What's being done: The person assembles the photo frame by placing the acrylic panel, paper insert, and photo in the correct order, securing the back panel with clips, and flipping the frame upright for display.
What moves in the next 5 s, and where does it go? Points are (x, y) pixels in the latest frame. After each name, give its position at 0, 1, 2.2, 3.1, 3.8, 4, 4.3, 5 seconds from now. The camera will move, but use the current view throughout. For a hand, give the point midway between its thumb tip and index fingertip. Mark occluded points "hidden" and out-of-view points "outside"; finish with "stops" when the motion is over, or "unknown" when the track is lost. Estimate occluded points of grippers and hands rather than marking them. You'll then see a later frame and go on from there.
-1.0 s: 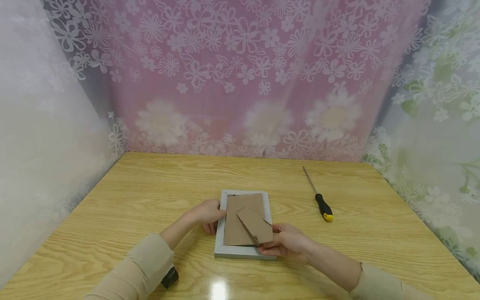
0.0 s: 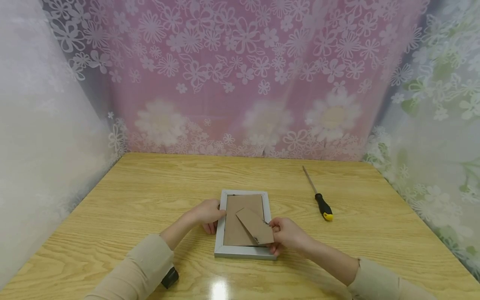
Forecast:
right hand: (270, 234) (268, 230) (285, 220) (322, 195) (324, 199) (325, 204) (327, 208) (323, 208)

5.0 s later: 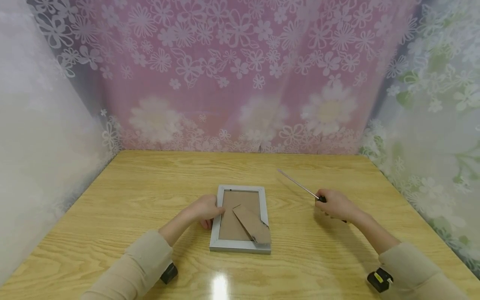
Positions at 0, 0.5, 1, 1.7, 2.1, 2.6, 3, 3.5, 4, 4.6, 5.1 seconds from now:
grey photo frame: (241, 217) (241, 218) (240, 216) (238, 214) (237, 214) (235, 206) (232, 202) (236, 208) (238, 211) (239, 215) (239, 215)
brown back panel with stand: (241, 215) (241, 215) (241, 215) (241, 215) (241, 215) (235, 204) (233, 199) (236, 205) (238, 209) stops
screwdriver with black and yellow handle: (315, 197) (309, 208) (306, 213) (304, 218) (304, 219) (305, 216) (309, 213) (309, 221) stops
left hand: (225, 211) (225, 211) (224, 212) (222, 209) (223, 206) (222, 205) (218, 209) (224, 224) (224, 205) (221, 213) (222, 215)
right hand: (319, 203) (314, 213) (313, 219) (313, 225) (313, 225) (314, 221) (317, 220) (319, 227) (319, 229) stops

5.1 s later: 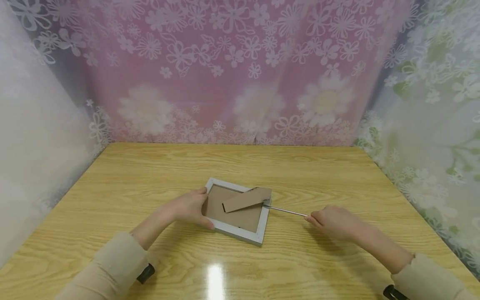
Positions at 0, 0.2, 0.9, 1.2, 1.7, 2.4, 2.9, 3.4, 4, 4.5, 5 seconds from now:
screwdriver with black and yellow handle: (306, 216) (307, 217) (306, 215) (306, 213) (305, 210) (300, 205) (302, 206) (307, 204) (312, 202) (313, 204) (314, 206)
left hand: (218, 210) (218, 211) (217, 214) (218, 212) (217, 214) (217, 213) (218, 212) (218, 212) (224, 214) stops
right hand: (318, 224) (318, 224) (318, 223) (318, 221) (317, 218) (313, 215) (313, 214) (317, 214) (322, 213) (326, 213) (326, 215)

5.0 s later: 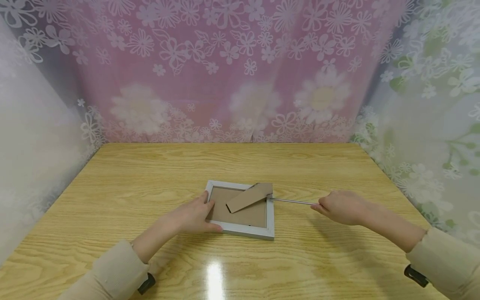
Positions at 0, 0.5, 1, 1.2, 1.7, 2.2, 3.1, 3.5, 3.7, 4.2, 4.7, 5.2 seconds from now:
screwdriver with black and yellow handle: (312, 204) (311, 205) (312, 206) (312, 206) (312, 208) (315, 204) (307, 208) (304, 207) (303, 208) stops
left hand: (223, 213) (225, 214) (229, 229) (234, 229) (240, 229) (222, 217) (224, 228) (234, 225) (230, 222) stops
right hand: (325, 213) (322, 214) (323, 214) (323, 214) (322, 215) (323, 212) (317, 215) (313, 214) (311, 215) (306, 215) stops

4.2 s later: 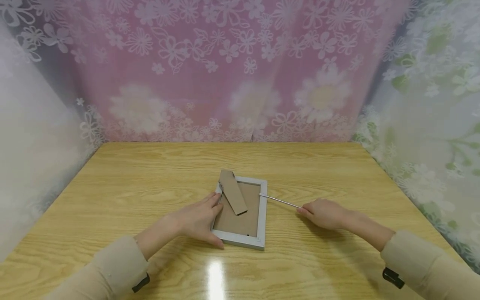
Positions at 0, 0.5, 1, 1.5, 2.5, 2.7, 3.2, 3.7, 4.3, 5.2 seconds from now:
screwdriver with black and yellow handle: (300, 208) (301, 207) (300, 208) (299, 207) (301, 202) (300, 201) (300, 198) (299, 196) (297, 193) (299, 199)
right hand: (306, 215) (307, 215) (305, 214) (306, 214) (310, 210) (310, 210) (310, 207) (310, 204) (309, 201) (309, 209)

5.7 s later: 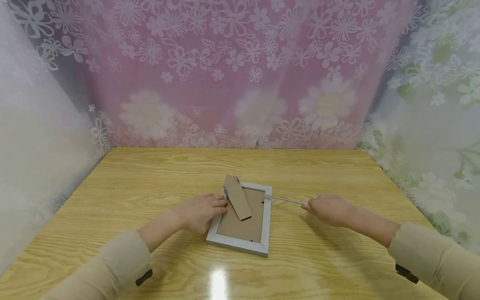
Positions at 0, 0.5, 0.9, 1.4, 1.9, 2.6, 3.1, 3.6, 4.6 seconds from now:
screwdriver with black and yellow handle: (306, 204) (312, 197) (315, 200) (316, 203) (315, 207) (320, 212) (319, 216) (319, 217) (314, 220)
left hand: (225, 214) (225, 220) (230, 226) (234, 229) (235, 233) (243, 238) (250, 234) (247, 229) (247, 227)
right hand: (315, 214) (320, 206) (323, 208) (323, 211) (323, 215) (326, 220) (324, 222) (325, 224) (318, 228)

